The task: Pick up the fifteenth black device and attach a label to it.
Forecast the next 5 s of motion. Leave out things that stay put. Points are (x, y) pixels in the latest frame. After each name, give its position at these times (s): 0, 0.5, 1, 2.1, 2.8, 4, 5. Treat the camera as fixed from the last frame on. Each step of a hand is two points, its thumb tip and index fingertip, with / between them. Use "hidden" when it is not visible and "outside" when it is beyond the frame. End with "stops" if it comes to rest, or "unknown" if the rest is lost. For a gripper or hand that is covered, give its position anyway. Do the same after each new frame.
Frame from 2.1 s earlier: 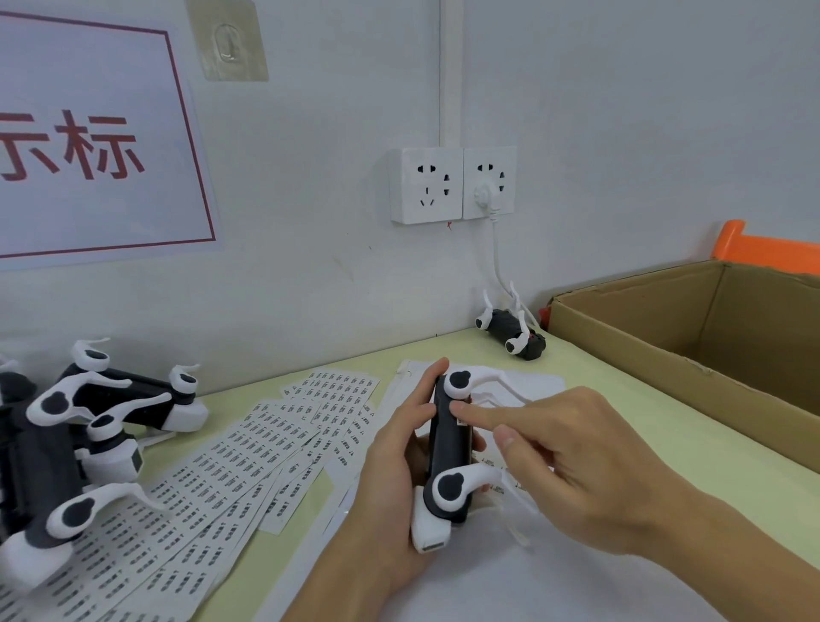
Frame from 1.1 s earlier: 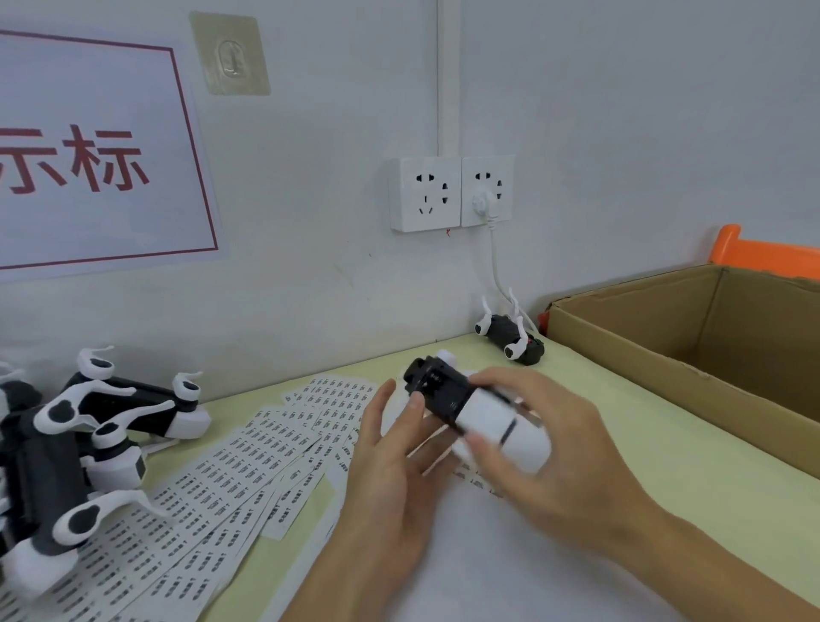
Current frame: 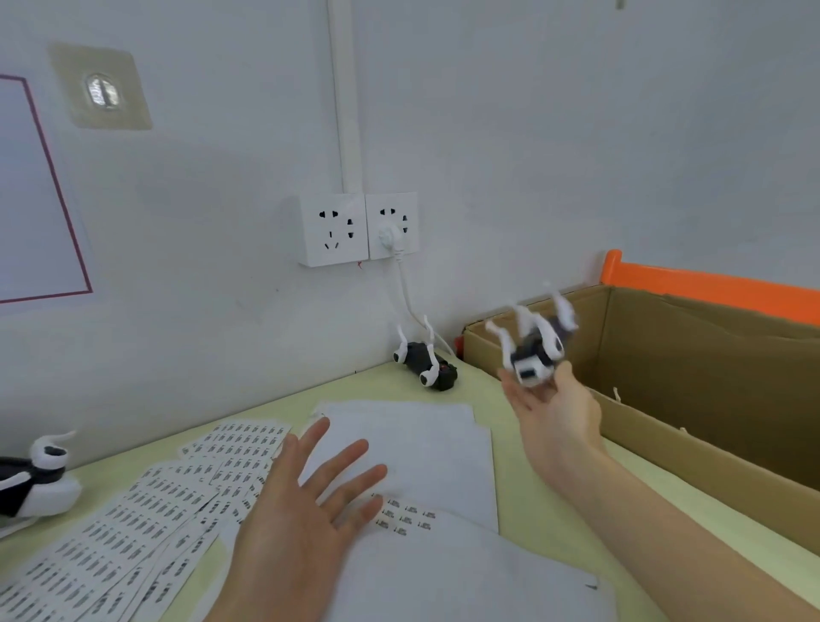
black and white robot dog toy: (19, 485) (19, 485) (19, 485) outside (263, 391) (277, 427) (277, 427)
glossy white label backing sheet: (455, 577) (455, 577) (455, 577) (455, 577) (455, 577) (455, 577) (461, 560)
left hand: (299, 427)/(337, 414) (338, 456)/(363, 447) (296, 417)/(328, 405) (68, 436)/(85, 409) (222, 354)/(241, 393) (435, 515)/(409, 491) (397, 465)/(408, 419)
right hand: (545, 366)/(521, 353) (441, 448)/(414, 462) (416, 484)/(390, 488) (423, 477)/(391, 486) (424, 477)/(393, 487) (431, 464)/(399, 473) (434, 487)/(430, 503)

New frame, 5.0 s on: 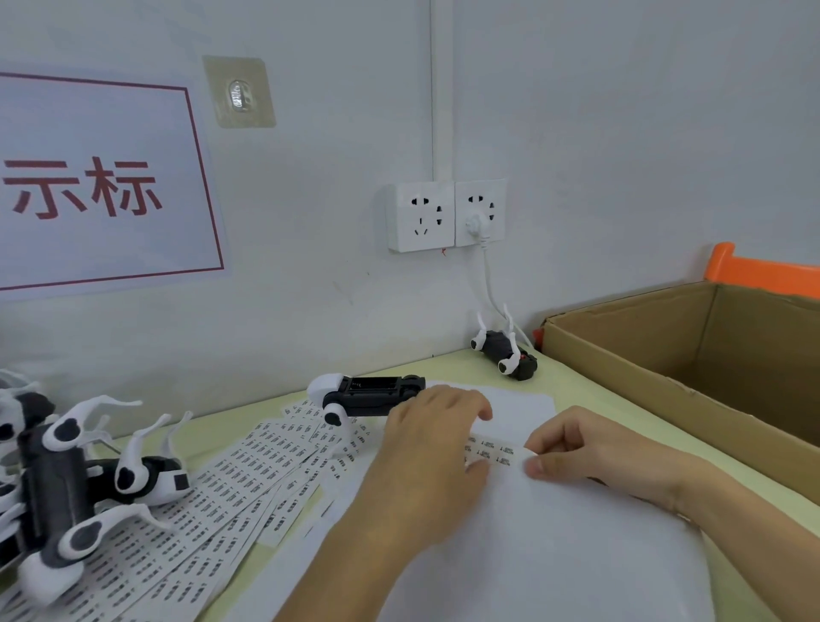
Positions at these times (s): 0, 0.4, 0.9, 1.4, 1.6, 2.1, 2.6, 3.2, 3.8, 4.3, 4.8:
glossy white label backing sheet: (551, 539) (576, 543) (559, 537) (547, 524) (549, 520) (546, 522) (542, 529) (524, 536) (466, 557) stops
left hand: (484, 442)/(496, 400) (513, 469)/(511, 467) (505, 461)/(509, 429) (500, 454)/(503, 433) (502, 447)/(506, 433) (496, 441)/(503, 448) (487, 443)/(496, 455) (447, 413)/(454, 427) (441, 507)/(451, 480) (458, 441)/(461, 437) (359, 397)/(371, 366)
right hand: (522, 467)/(515, 483) (515, 476)/(510, 484) (517, 483)/(524, 506) (508, 459)/(508, 482) (505, 466)/(517, 480) (498, 462)/(506, 487) (496, 473)/(531, 493) (513, 475)/(504, 460) (464, 445)/(446, 458) (486, 421)/(468, 428) (491, 418)/(484, 431)

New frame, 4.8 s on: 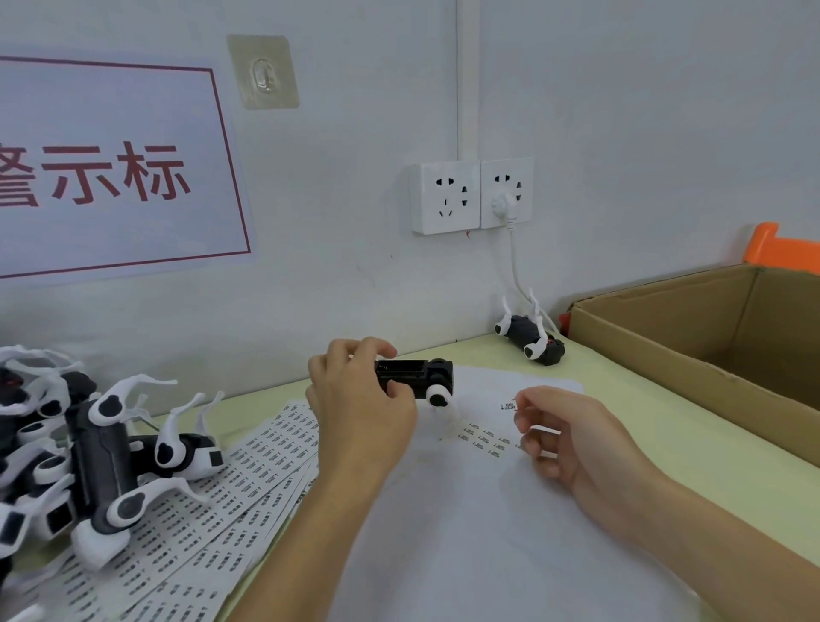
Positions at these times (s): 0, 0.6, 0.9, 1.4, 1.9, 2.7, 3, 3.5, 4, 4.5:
black and white robot dog toy: (398, 380) (396, 377) (396, 377) (396, 377) (396, 377) (396, 377) (402, 377) (379, 369) (465, 421) (474, 436)
small white label sticker: (507, 407) (501, 423) (504, 428) (493, 376) (512, 385) (526, 371) (513, 410) (513, 422) (511, 405) (500, 421)
left hand: (386, 379)/(397, 349) (488, 407)/(500, 426) (500, 425)/(502, 435) (468, 405)/(499, 380) (497, 406)/(515, 396) (488, 424)/(521, 381) (401, 377)/(424, 336) (401, 369)/(368, 363) (490, 418)/(486, 358) (499, 443)/(503, 366)
right hand: (520, 401)/(514, 414) (517, 391)/(507, 430) (520, 401)/(507, 436) (521, 397)/(502, 397) (510, 392)/(499, 399) (533, 385)/(518, 387) (539, 410)/(518, 426) (528, 414)/(521, 435) (512, 401)/(518, 416) (507, 414)/(509, 431)

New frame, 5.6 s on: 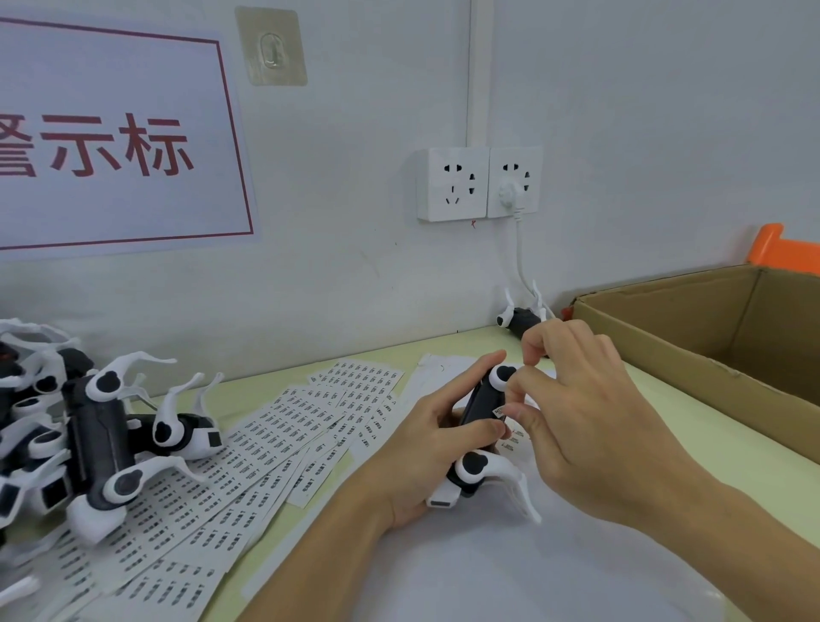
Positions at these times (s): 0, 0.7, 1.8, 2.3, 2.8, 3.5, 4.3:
left hand: (507, 429)/(514, 353) (504, 423)/(518, 357) (509, 424)/(523, 357) (513, 421)/(523, 359) (510, 414)/(523, 363) (510, 416)/(525, 362) (499, 413)/(512, 359)
right hand: (518, 394)/(526, 409) (523, 385)/(530, 398) (530, 392)/(534, 400) (535, 404)/(540, 404) (526, 397)/(539, 405) (525, 397)/(532, 408) (528, 386)/(537, 393)

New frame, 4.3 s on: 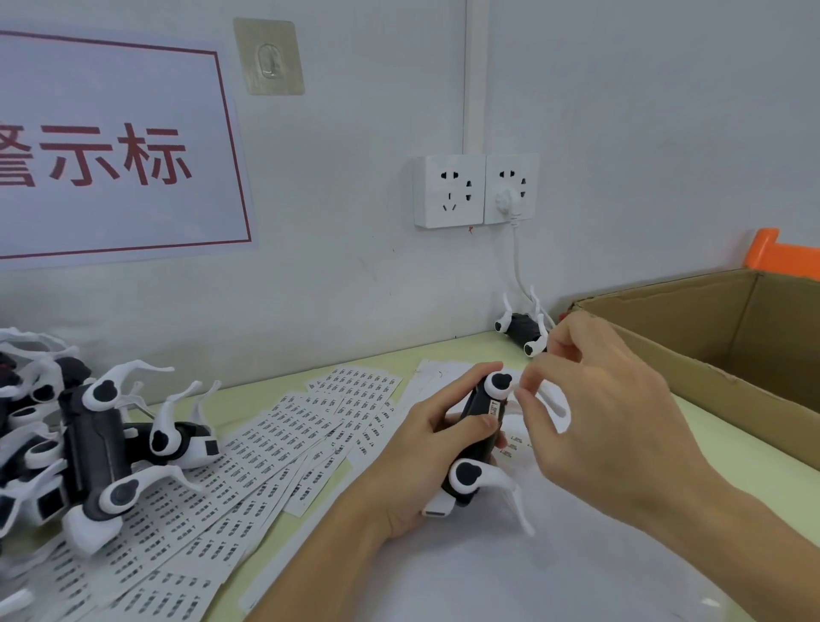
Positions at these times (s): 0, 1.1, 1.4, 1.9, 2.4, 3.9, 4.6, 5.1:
black and white robot dog toy: (477, 433) (456, 419) (472, 434) (474, 439) (475, 437) (488, 384) (696, 341) hidden
small white label sticker: (493, 409) (471, 392) (494, 411) (494, 415) hidden (512, 387) hidden hidden
left hand: (496, 420)/(509, 366) (463, 414)/(485, 352) (478, 433)/(490, 348) (477, 438)/(492, 353) (483, 436)/(494, 354) (460, 382)/(453, 368) (449, 395)/(465, 371) (457, 404)/(484, 389)
right hand: (525, 393)/(534, 400) (519, 409)/(488, 363) (491, 400)/(478, 370) (500, 416)/(477, 382) (485, 409)/(481, 376) (515, 382)/(501, 380) (695, 325)/(676, 322) (649, 346)/(655, 374)

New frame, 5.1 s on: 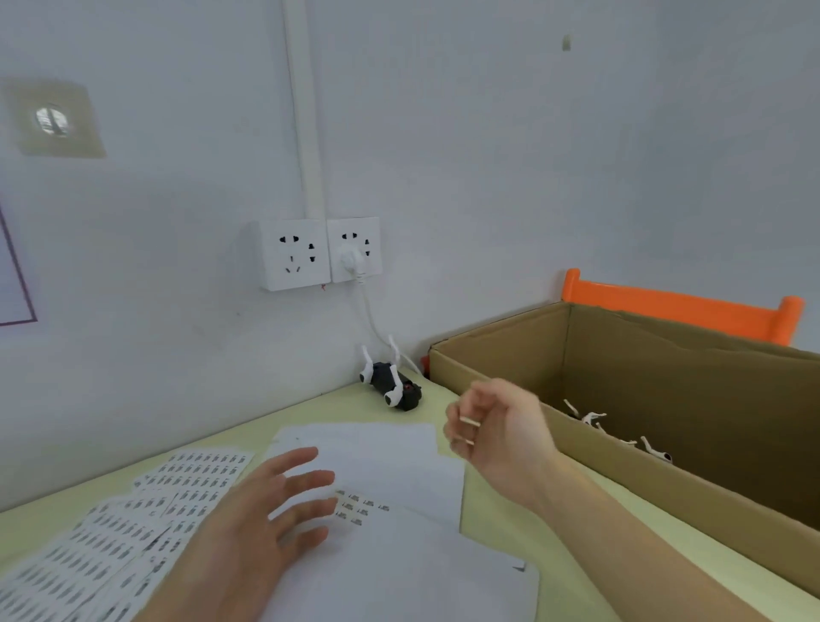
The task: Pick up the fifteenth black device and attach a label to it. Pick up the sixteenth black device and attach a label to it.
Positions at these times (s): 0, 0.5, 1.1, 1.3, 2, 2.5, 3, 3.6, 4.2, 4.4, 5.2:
black and white robot dog toy: outside outside outside outside (9, 453) (107, 491) (95, 502) (129, 511) (147, 513) stops
left hand: (291, 484)/(326, 458) (305, 498)/(340, 500) (104, 509)/(96, 519) outside (91, 400)/(66, 374) (76, 468)/(105, 486) (63, 487)/(97, 484) (127, 470)/(139, 490) (131, 471)/(148, 495) (158, 473)/(161, 495) (143, 465)/(157, 497)
right hand: (467, 393)/(468, 420) (395, 492)/(407, 506) (386, 474)/(412, 500) (379, 465)/(410, 493) (383, 466)/(417, 490) (398, 477)/(422, 495) (363, 476)/(362, 499) (222, 488)/(227, 453) (226, 485)/(236, 459) (218, 494)/(229, 481) (231, 503)/(228, 481)

